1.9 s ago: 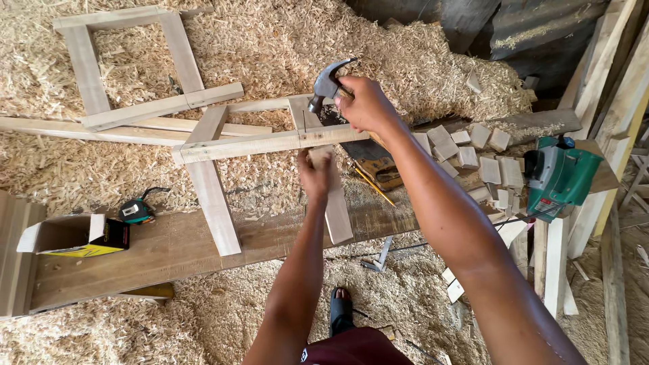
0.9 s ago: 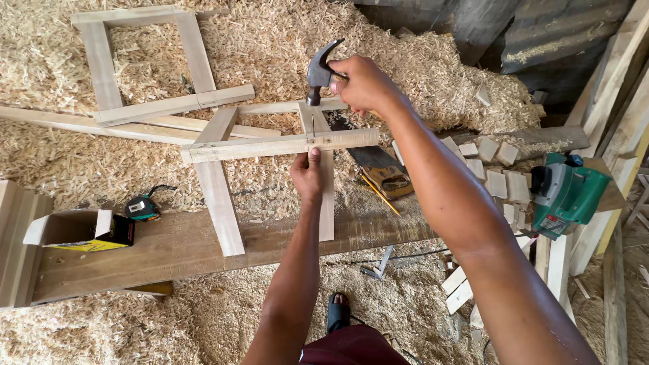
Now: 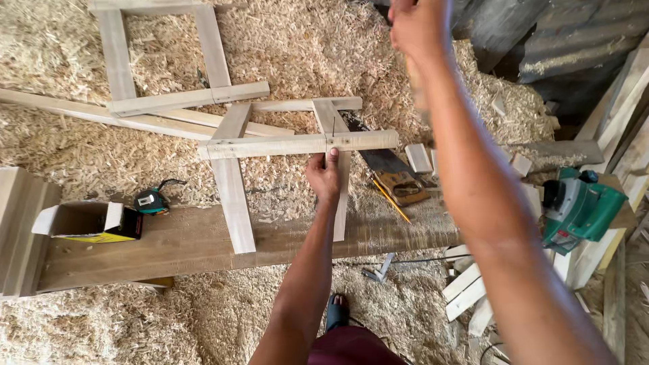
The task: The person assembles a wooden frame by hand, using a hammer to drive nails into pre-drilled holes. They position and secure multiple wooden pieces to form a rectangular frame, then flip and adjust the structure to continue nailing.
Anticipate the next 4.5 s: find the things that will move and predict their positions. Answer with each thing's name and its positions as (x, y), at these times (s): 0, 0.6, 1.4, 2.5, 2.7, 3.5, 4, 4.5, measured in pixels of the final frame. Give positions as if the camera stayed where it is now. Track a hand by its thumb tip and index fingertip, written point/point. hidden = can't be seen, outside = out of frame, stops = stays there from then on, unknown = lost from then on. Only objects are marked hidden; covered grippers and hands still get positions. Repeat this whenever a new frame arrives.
claw hammer with wooden handle: (414, 71) (348, 86) (353, 81) (416, 73) (354, 98) (356, 90) stops
right hand: outside/(393, 7) (356, 94)/(348, 79) (359, 92)/(352, 71) (392, 30)/(405, 15) (370, 83)/(371, 68) (360, 100)/(353, 81) stops

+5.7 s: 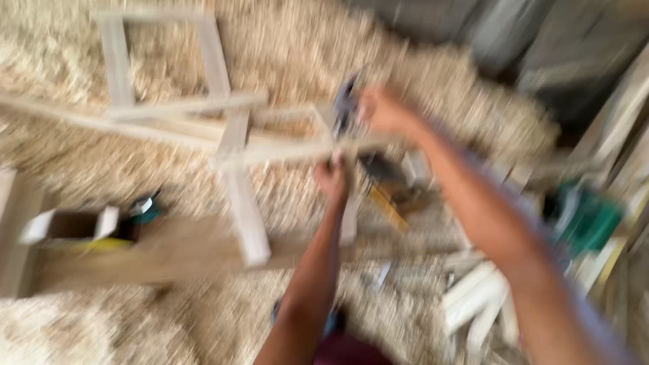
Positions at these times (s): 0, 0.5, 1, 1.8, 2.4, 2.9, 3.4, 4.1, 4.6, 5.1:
claw hammer with wooden handle: (351, 104) (352, 102) (354, 103) (370, 15) (355, 89) (437, 55) (423, 69) (350, 107) (346, 114) (351, 117)
left hand: (337, 149)/(333, 140) (339, 150)/(339, 155) (338, 152)/(342, 160) (339, 149)/(340, 151) (340, 148)/(334, 146) (339, 148)/(339, 152) (339, 147)/(337, 150) (341, 146)/(333, 142) (338, 151)/(335, 149) (314, 206)/(310, 206)
right hand: (361, 110)/(350, 98) (355, 111)/(346, 94) (357, 111)/(347, 96) (384, 46)/(377, 31) (362, 103)/(352, 84) (399, 46)/(380, 56) (395, 37)/(395, 19) (365, 111)/(351, 96) (353, 125)/(346, 105) (357, 131)/(348, 107)

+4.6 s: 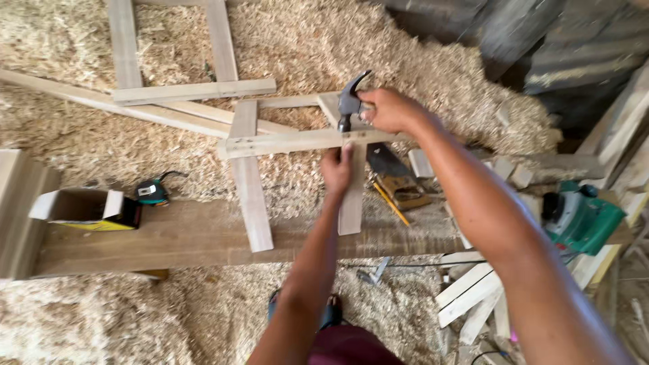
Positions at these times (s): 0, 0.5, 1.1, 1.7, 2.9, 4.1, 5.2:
claw hammer with wooden handle: (357, 105) (363, 108) (377, 105) (404, 92) (389, 71) (454, 71) (411, 14)
small metal nail: hidden hidden hidden (365, 119) (364, 122) (360, 136) (360, 136)
left hand: (347, 143)/(343, 141) (319, 197)/(315, 197) (355, 128)/(354, 130) (363, 114)/(361, 112) (363, 121)/(361, 120) (368, 148)/(353, 142) (368, 148)/(353, 141)
right hand: (364, 117)/(357, 97) (368, 123)/(359, 98) (377, 125)/(375, 110) (400, 105)/(400, 97) (399, 84)/(386, 71) (444, 6)/(441, 9) (425, 48)/(415, 40)

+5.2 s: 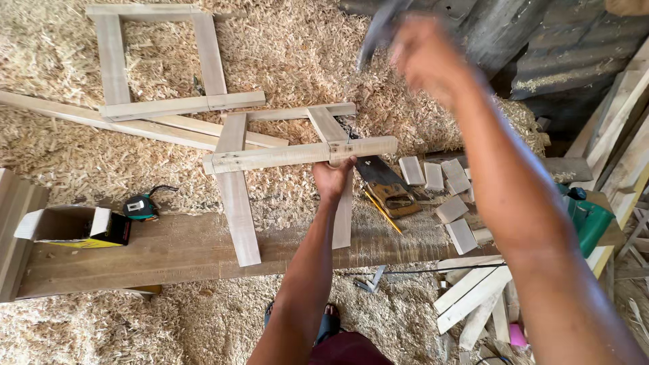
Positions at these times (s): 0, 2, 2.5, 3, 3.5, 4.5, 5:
claw hammer with wooden handle: (390, 28) (433, 94) (420, 99) (394, 55) (355, 116) (356, 129) (346, 129)
right hand: (405, 61)/(396, 53) (428, 18)/outside (399, 44)/(401, 43) (383, 87)/(382, 56) (365, 93)/(361, 84) (365, 138)/(349, 121) (351, 143)/(344, 122)

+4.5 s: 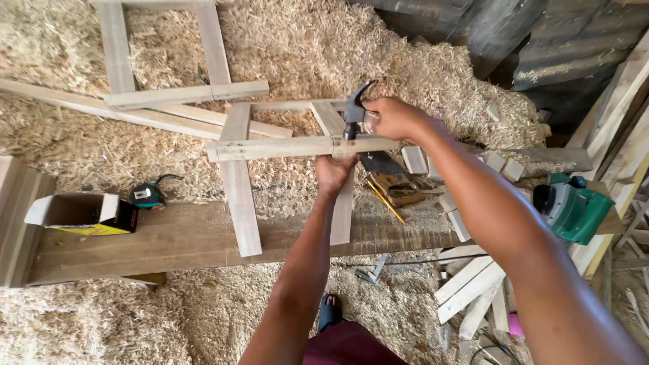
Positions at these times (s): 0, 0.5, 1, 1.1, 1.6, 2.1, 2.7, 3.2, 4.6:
claw hammer with wooden handle: (363, 114) (352, 114) (355, 115) (351, 111) (334, 94) (332, 99) (341, 99) (330, 101) (352, 136)
wooden frame with projecting legs: (293, 145) (293, 146) (289, 147) (287, 148) (287, 143) (288, 143) (294, 166) (307, 187) (287, 184)
left hand: (358, 154)/(341, 139) (359, 156)/(340, 147) (335, 156)/(321, 156) (314, 135)/(306, 135) (252, 138)/(242, 129) (246, 136)/(243, 129) (253, 139)/(243, 124) (289, 142)/(318, 128) (305, 218)/(296, 222)
right hand: (372, 122)/(356, 106) (357, 129)/(350, 107) (352, 128)/(357, 120) (349, 123)/(354, 124) (324, 120)/(332, 107) (321, 130)/(329, 115) (333, 122)/(336, 120) (319, 116)/(310, 95) (321, 137)/(323, 116)

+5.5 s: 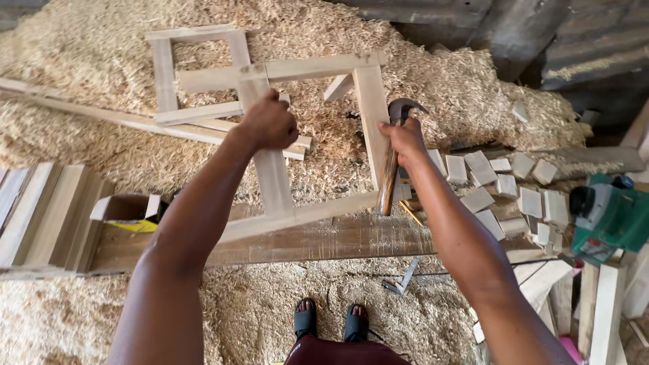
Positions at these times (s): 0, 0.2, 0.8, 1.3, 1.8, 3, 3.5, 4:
claw hammer with wooden handle: (393, 147) (396, 142) (374, 128) (350, 117) (349, 117) (241, 155) (239, 155) (230, 166)
wooden frame with projecting legs: (312, 137) (314, 129) (296, 119) (277, 114) (267, 119) (214, 114) (224, 110) (237, 114)
left hand: (296, 129)/(282, 136) (295, 115)/(287, 121) (270, 105)/(260, 109) (263, 162)/(260, 144) (264, 187)/(263, 175) (237, 170)/(234, 155) (207, 153)/(206, 121) (216, 168)/(219, 129)
right hand: (379, 121)/(382, 120) (383, 115)/(387, 117) (359, 104)/(368, 108) (339, 91)/(345, 91) (338, 102)/(350, 95) (229, 161)/(228, 146) (223, 160)/(219, 143) (235, 173)/(224, 156)

